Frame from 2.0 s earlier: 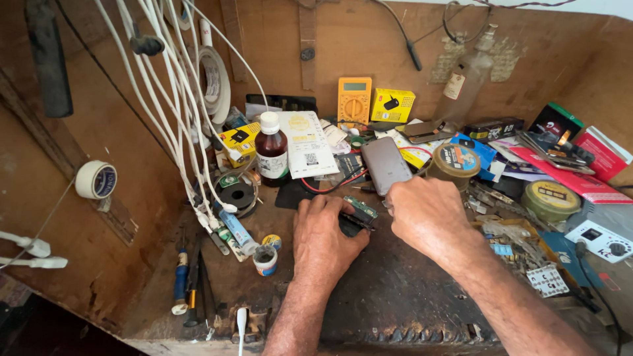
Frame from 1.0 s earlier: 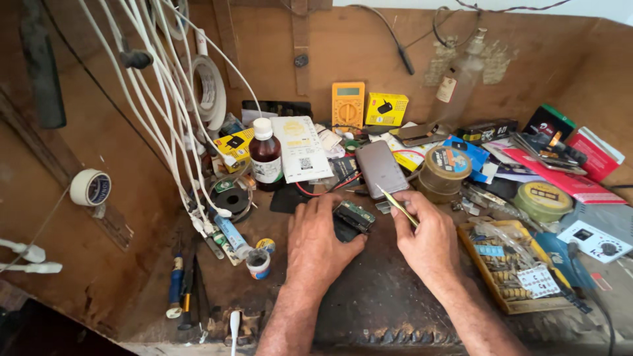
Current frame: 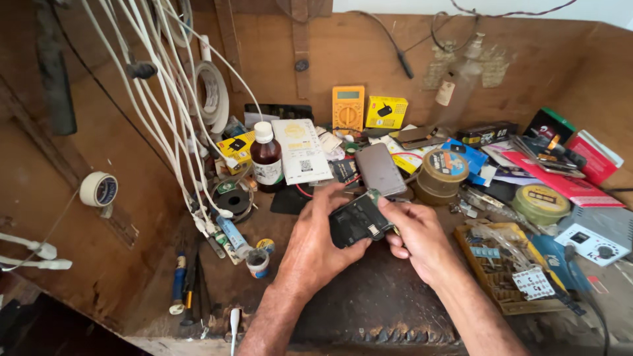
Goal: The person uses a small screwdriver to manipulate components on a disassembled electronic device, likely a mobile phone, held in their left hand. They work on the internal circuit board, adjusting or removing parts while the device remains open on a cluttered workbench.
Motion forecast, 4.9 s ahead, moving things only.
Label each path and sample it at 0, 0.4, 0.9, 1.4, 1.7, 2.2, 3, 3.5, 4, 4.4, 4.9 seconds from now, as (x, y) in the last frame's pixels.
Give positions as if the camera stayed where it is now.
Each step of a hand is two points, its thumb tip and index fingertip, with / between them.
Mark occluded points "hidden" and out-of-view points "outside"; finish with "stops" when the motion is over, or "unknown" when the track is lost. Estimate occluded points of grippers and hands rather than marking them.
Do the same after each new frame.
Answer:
disassembled black smartphone: (358, 220) (355, 200) (335, 189) (320, 194) stops
small yellow-green screwdriver: (396, 229) (395, 232) (394, 235) (389, 214) (409, 204) (407, 204) (400, 207) (407, 206) stops
left hand: (366, 243)/(337, 182) (294, 209)/(280, 195) (306, 170)/(335, 166) (291, 172)/(312, 166) (285, 176)/(316, 165) (278, 182)/(318, 163) (279, 181)/(318, 165) (279, 184)/(317, 166) stops
right hand: (386, 205)/(384, 222) (404, 193)/(402, 202) (400, 203)/(377, 212) (377, 227)/(383, 202) (404, 199)/(388, 199) (390, 202)/(386, 202) (383, 205)/(377, 204) (394, 203)/(388, 201) (392, 202)/(384, 202) (402, 201)/(391, 203) (402, 198)/(387, 202)

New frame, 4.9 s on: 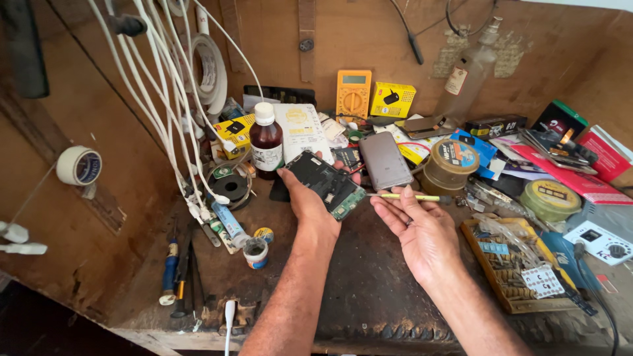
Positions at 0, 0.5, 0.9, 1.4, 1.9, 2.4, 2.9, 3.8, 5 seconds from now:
disassembled black smartphone: (323, 184) (327, 185) (326, 182) (320, 176) (319, 176) (318, 179) (319, 179) (346, 194) (344, 194)
small yellow-green screwdriver: (413, 197) (420, 196) (399, 213) (391, 200) (383, 207) (381, 210) (370, 227) (386, 181) (391, 203)
left hand: (282, 171)/(321, 154) (282, 172)/(323, 154) (280, 171)/(321, 152) (273, 166)/(312, 146) (273, 166)/(310, 146) (274, 166)/(314, 148) (274, 169)/(315, 153) (340, 173)/(319, 168) (324, 175)/(301, 157)
right hand: (409, 188)/(392, 191) (402, 198)/(399, 192) (373, 214)/(372, 207) (365, 202)/(361, 196) (360, 210)/(358, 204) (358, 216)/(358, 210) (347, 225)/(350, 216) (386, 194)/(394, 192) (389, 207)/(394, 205)

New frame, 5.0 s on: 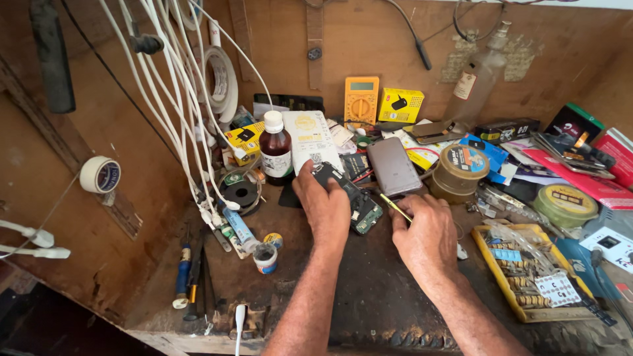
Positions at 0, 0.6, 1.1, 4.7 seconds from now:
disassembled black smartphone: (351, 200) (354, 203) (359, 207) (364, 210)
left hand: (331, 180)/(309, 163) (313, 168)/(296, 162) (325, 167)/(305, 153) (336, 166)/(326, 158)

